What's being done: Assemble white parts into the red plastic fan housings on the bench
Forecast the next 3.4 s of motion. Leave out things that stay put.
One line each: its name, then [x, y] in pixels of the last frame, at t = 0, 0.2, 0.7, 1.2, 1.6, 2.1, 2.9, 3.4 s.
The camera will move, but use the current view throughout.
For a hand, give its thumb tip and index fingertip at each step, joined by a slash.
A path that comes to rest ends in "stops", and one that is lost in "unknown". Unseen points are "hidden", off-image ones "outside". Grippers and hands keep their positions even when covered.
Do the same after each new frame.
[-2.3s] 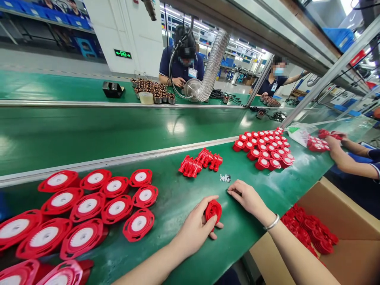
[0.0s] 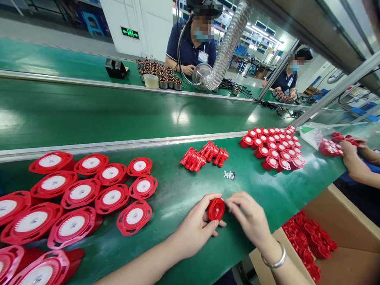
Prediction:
red plastic fan housing: [216, 209] [217, 206] [216, 204] [209, 202] [209, 201] [209, 201] [206, 204] [204, 204]
right hand: [231, 202]/[226, 202] [239, 182]/[237, 184] [235, 180]/[234, 184] [219, 208]/[215, 208] [222, 211]/[215, 206] [221, 218]/[214, 204] [222, 221]/[213, 204] [223, 223]/[219, 203]

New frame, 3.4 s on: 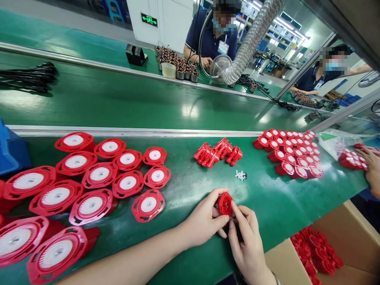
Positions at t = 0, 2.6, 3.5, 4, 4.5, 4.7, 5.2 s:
red plastic fan housing: [225, 204] [336, 156] stops
red plastic fan housing: [237, 156] [237, 156] [225, 158] [224, 216] [221, 211] [221, 213] [220, 202]
left hand: [232, 220]/[232, 193] [239, 224]/[235, 212] unknown
right hand: [234, 224]/[232, 204] [269, 185]/[266, 177] [225, 154]/[230, 150] [227, 191]/[222, 191] [199, 133]/[196, 128] [196, 140]/[192, 139] [250, 176]/[247, 180]

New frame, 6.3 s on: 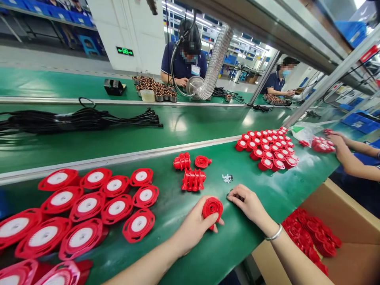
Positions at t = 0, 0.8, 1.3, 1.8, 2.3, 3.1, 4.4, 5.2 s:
red plastic fan housing: [212, 211] [215, 206] [214, 207] [213, 208] [214, 211] [214, 207] [211, 205] [231, 229]
right hand: [229, 196]/[229, 200] [228, 195]/[228, 198] [228, 196]/[229, 198] [220, 213]/[217, 212] [221, 218]/[212, 211] [233, 180]/[232, 183] [226, 214]/[214, 201] [225, 239]/[222, 218]

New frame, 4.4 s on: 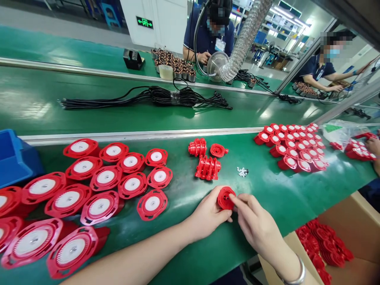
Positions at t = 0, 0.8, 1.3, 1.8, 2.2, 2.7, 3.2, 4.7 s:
red plastic fan housing: [226, 199] [236, 226] [329, 176] [341, 147] stops
red plastic fan housing: [218, 150] [218, 150] [218, 150] [218, 150] [217, 151] [220, 198] [227, 204] [227, 200]
right hand: [241, 210]/[230, 195] [237, 236]/[235, 214] [331, 178]/[332, 178] [305, 171]/[305, 164] [220, 160]/[214, 143] [229, 212]/[223, 187] [251, 178]/[248, 179] [235, 203]/[231, 207]

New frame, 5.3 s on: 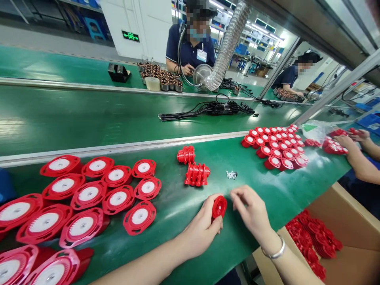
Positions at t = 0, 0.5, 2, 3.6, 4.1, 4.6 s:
red plastic fan housing: [218, 207] [218, 206] [215, 201] hidden [314, 179] hidden
right hand: [233, 194]/[230, 197] [235, 179]/[234, 182] [227, 217]/[217, 201] [222, 232]/[221, 220] [315, 176]/[316, 178] [293, 170]/[294, 164]

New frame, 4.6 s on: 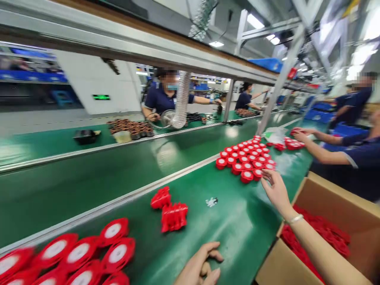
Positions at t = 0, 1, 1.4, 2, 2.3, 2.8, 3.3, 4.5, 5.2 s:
red plastic fan housing: [166, 196] [164, 196] [167, 196] [179, 187] [197, 256] [198, 257] [199, 251] [200, 247] [202, 250]
right hand: [259, 179]/[259, 172] [161, 208]/[150, 191] [168, 202]/[155, 194] [172, 204]/[167, 190] outside/[183, 234] [214, 203]/[213, 207] [214, 205]/[214, 209] [211, 222]/[210, 225] [206, 259]/[193, 255]

